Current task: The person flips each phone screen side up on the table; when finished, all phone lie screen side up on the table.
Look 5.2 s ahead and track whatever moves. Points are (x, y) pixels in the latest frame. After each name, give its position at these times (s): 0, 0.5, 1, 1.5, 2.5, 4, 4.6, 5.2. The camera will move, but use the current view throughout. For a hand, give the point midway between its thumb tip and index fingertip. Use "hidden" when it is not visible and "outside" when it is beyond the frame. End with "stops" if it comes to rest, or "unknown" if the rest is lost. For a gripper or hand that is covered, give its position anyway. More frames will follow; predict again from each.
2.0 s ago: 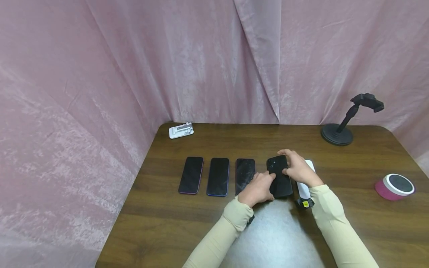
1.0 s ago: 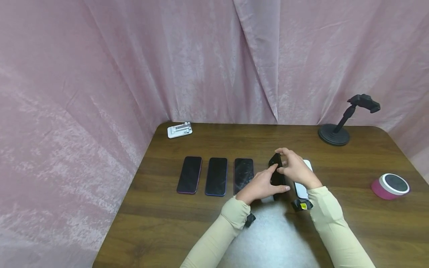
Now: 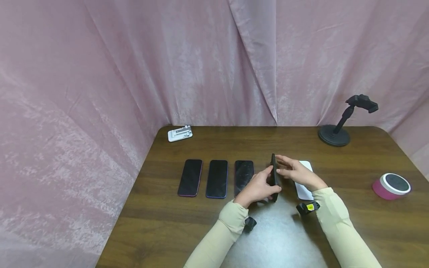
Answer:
left hand: (274, 176) (272, 178) (272, 185) (265, 183) (269, 181) (283, 173) (295, 175) (302, 182)
right hand: (273, 163) (271, 164) (272, 167) (274, 171) (275, 171) (291, 159) (301, 159) (302, 164)

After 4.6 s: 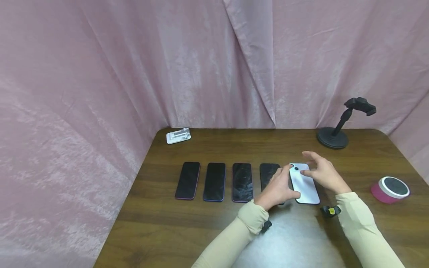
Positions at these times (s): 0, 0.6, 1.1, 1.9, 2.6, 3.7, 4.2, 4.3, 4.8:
left hand: (293, 178) (300, 185) (301, 193) (299, 193) (299, 191) (306, 190) (308, 185) (308, 185) (305, 182)

